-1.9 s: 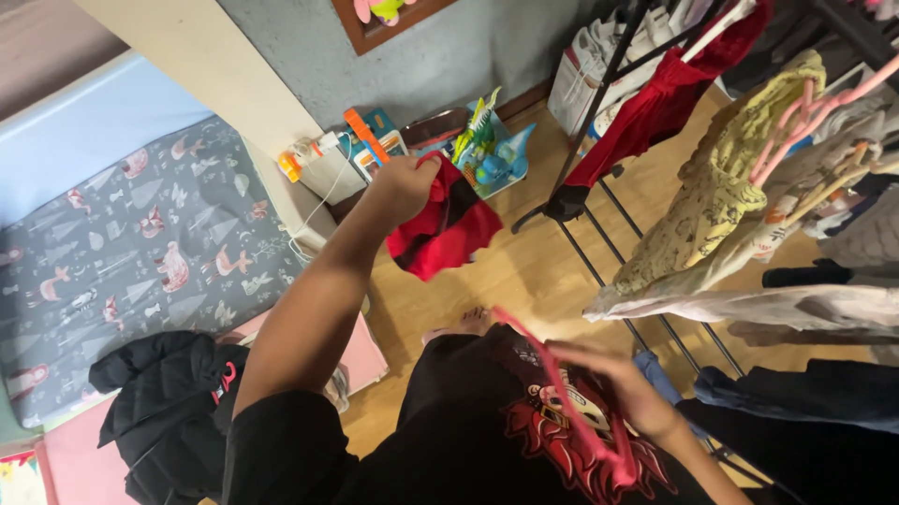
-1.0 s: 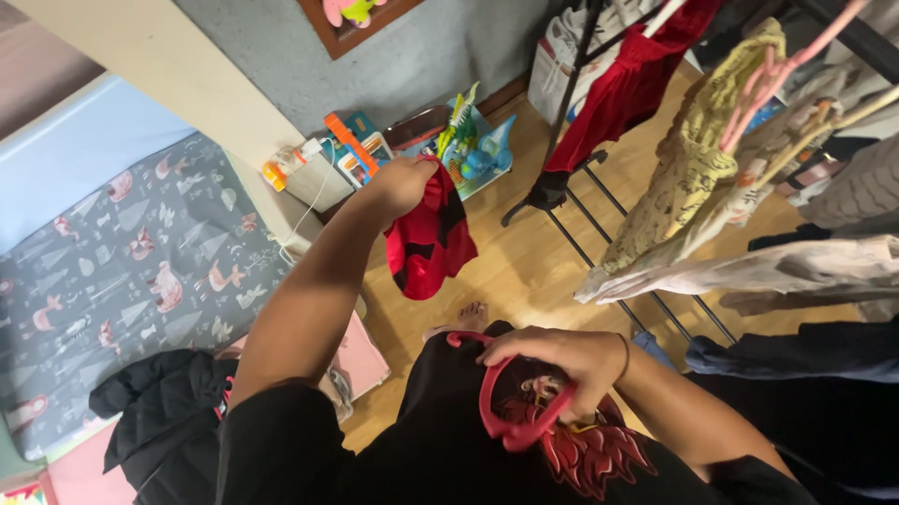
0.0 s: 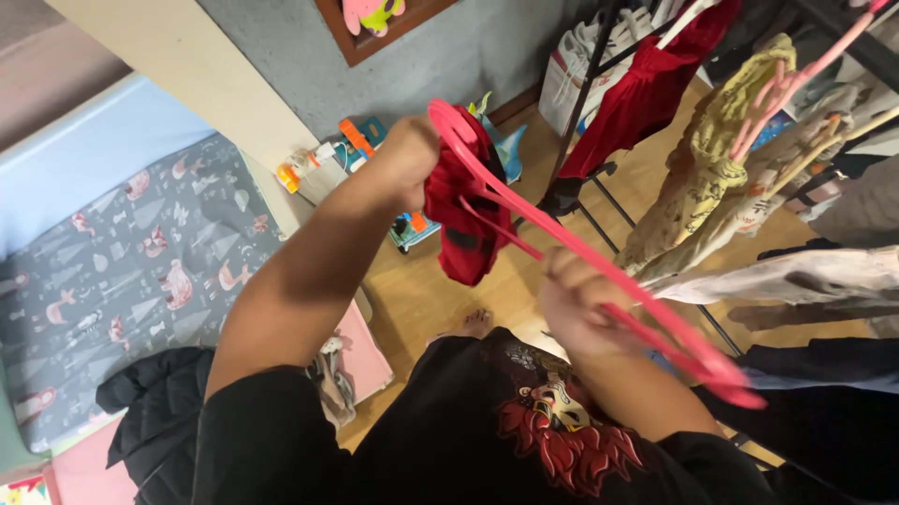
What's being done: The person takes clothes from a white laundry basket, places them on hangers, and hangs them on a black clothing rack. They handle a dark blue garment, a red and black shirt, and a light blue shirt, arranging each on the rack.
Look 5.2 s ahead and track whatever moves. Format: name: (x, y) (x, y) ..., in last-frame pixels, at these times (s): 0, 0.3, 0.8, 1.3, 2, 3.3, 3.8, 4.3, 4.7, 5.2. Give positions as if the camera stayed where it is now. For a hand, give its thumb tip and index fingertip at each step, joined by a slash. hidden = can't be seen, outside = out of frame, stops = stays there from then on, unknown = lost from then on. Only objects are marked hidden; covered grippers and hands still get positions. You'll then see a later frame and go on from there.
red and black Bulls jersey: (466, 210) (464, 193) (464, 193) (461, 205) (478, 200) (457, 158) (462, 166) (470, 178) (501, 167) (482, 150)
bright pink plastic hanger: (583, 260) (576, 245) (509, 192) (508, 185) (543, 131) (559, 159) (600, 254) (528, 180) (584, 150) (551, 142)
left hand: (471, 126)/(479, 138) (452, 104)/(455, 117) (445, 107)/(442, 124) (500, 116)/(499, 130) (485, 145)/(527, 108) (456, 35)/(449, 50) (487, 85)/(483, 106) (472, 124)/(479, 111) (384, 103)/(390, 101) (378, 77)/(397, 58)
right hand: (658, 348)/(591, 313) (647, 336)/(584, 301) (584, 253)/(552, 247) (544, 218)/(525, 231) (513, 182)/(533, 185) (615, 161)/(620, 199) (702, 280)/(644, 273) (580, 197)/(584, 214) (632, 152)/(623, 178) (561, 160)/(573, 195)

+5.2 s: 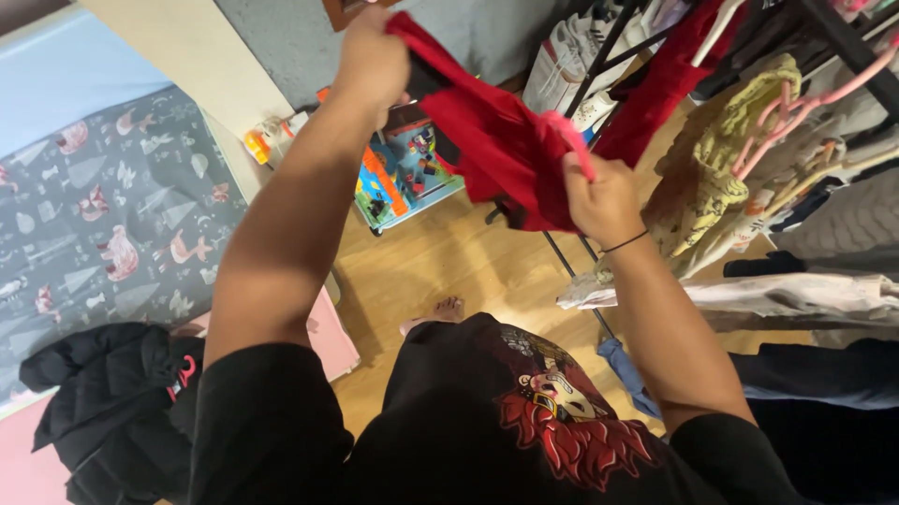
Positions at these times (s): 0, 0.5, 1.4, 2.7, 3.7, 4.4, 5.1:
red and black Bulls jersey: (494, 140) (528, 186) (579, 167) (478, 207) (411, 189) (505, 250) (571, 236)
bright pink plastic hanger: (565, 137) (535, 161) hidden (295, 155) (410, 148) (508, 217) (563, 220)
left hand: (391, 51)/(413, 33) (528, 40)/(547, 52) (445, 194)/(453, 185) (277, 90)/(288, 104) (375, 131)/(393, 133) (503, 158)/(511, 175) (553, 165)/(547, 180)
right hand: (574, 157)/(581, 194) (529, 169)/(538, 189) (580, 205)/(575, 196) (683, 253)/(660, 193) (507, 197)/(523, 141) (585, 259)/(579, 225) (630, 285)/(670, 248)

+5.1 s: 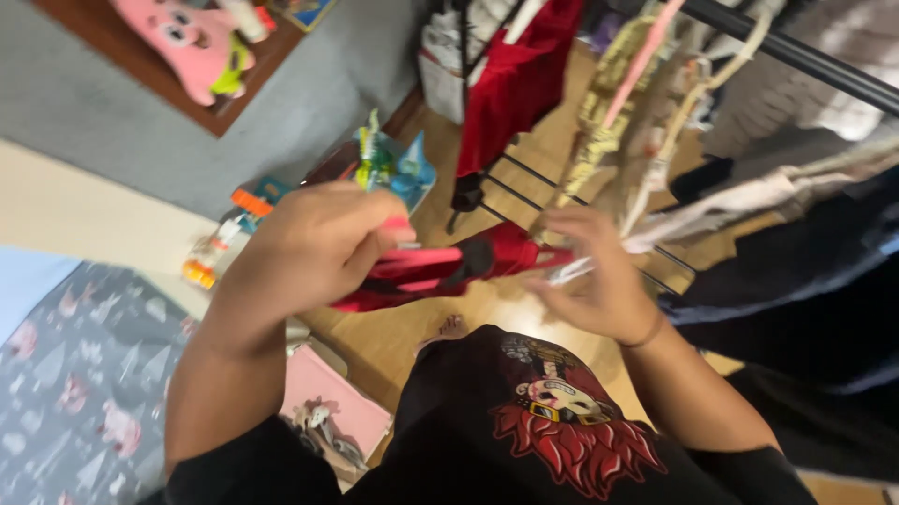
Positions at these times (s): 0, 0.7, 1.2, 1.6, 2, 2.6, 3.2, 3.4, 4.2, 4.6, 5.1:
red and black Bulls jersey: (435, 274) (708, 308) (733, 314) (725, 304) (810, 305) (650, 243) (730, 144) (768, 105) (772, 25) outside outside
bright pink plastic hanger: (421, 264) (722, 296) (741, 300) (739, 277) (811, 298) (690, 231) (785, 89) (828, 42) outside outside outside
white floral garment on cream hanger: (657, 147) (657, 147) (667, 153) (663, 98) (693, 75) stops
pale pink garment on hanger: (737, 203) (737, 203) (737, 203) (737, 203) (737, 203) (779, 189) outside stops
yellow printed garment on pink hanger: (604, 112) (604, 112) (604, 112) (589, 90) (654, 72) stops
left hand: (385, 223)/(392, 235) (662, 185)/(658, 166) (671, 134)/(702, 80) (647, 134)/(665, 94) (598, 322)/(632, 339) (626, 270)/(628, 244) (721, 122)/(691, 97) (727, 115)/(696, 67) (654, 189)/(670, 176) (740, 121)/(736, 113) (712, 166)/(736, 118)
right hand: (528, 279)/(543, 231) (718, 416)/(712, 408) (696, 413)/(690, 413) (685, 393)/(684, 404) (718, 375)/(718, 386) (659, 223)/(705, 194) (677, 209)/(676, 210) (684, 185)/(682, 183) (741, 112)/(724, 118) (746, 136)/(738, 131) (755, 118)/(749, 120)

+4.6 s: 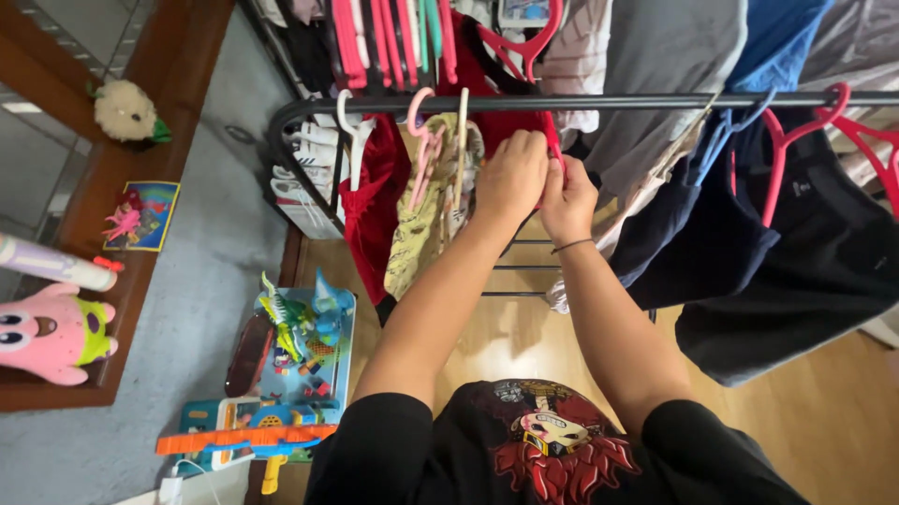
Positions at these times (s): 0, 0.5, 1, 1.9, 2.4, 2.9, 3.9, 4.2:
red and black Bulls jersey: (506, 91) (515, 85) (528, 42) (578, 88) stops
bright pink plastic hanger: (523, 53) (534, 44) (558, 50) (639, 71) stops
white floral garment on cream hanger: (461, 182) (461, 182) (461, 182) (468, 197) (511, 182) (521, 205) stops
pale pink garment on hanger: (646, 189) (646, 189) (646, 189) (661, 221) (639, 202) (582, 214) stops
left hand: (544, 153)/(537, 148) (543, 202)/(536, 159) (504, 311)/(502, 294) (469, 248)/(439, 205) (502, 230)/(493, 190) (495, 228)/(465, 192) (378, 226)/(341, 203) (335, 218)/(305, 193)
right hand: (557, 159)/(550, 156) (556, 139)/(554, 142) (589, 49)/(587, 40) (594, 192)/(635, 179) (619, 211)/(649, 163) (611, 231)/(653, 195) (835, 226)/outside (837, 241)/(854, 230)

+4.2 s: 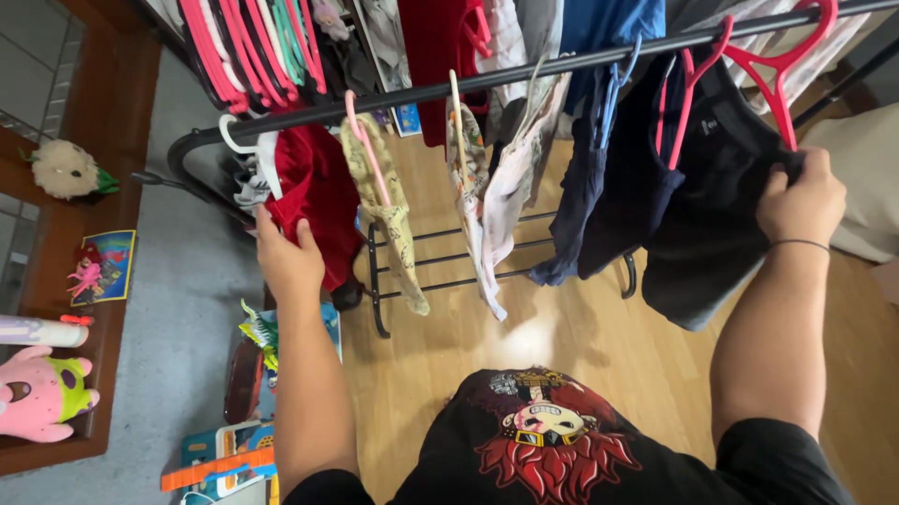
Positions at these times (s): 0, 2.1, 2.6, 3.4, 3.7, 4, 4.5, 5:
left hand: (298, 224)/(264, 204) (662, 348)/(658, 311) (664, 376)/(673, 348) outside outside outside outside outside
right hand: (781, 169)/(794, 156) outside outside outside outside outside unknown

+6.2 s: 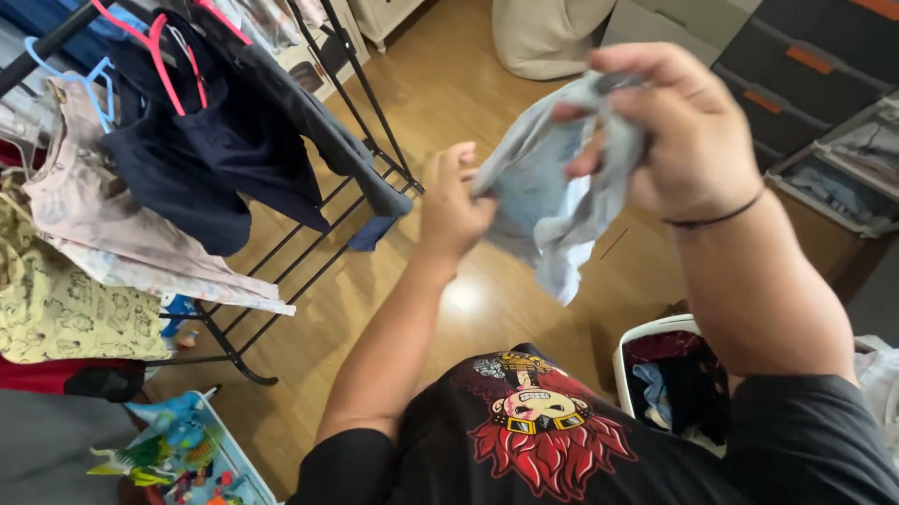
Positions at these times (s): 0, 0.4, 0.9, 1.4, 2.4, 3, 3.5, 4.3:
light blue garment: (555, 189) (603, 203) (558, 227) (462, 274) (394, 332) (319, 465) outside outside
left hand: (482, 199)/(471, 145) (518, 202)/(505, 154) (534, 204)/(547, 199) (398, 280)/(397, 270) (311, 380)/(311, 373) (316, 475)/(320, 458) outside outside
right hand: (614, 101)/(597, 61) (659, 121)/(641, 96) (604, 204)/(626, 111) (508, 206)/(500, 207) (446, 256)/(451, 247) (121, 295)/(158, 286) outside outside

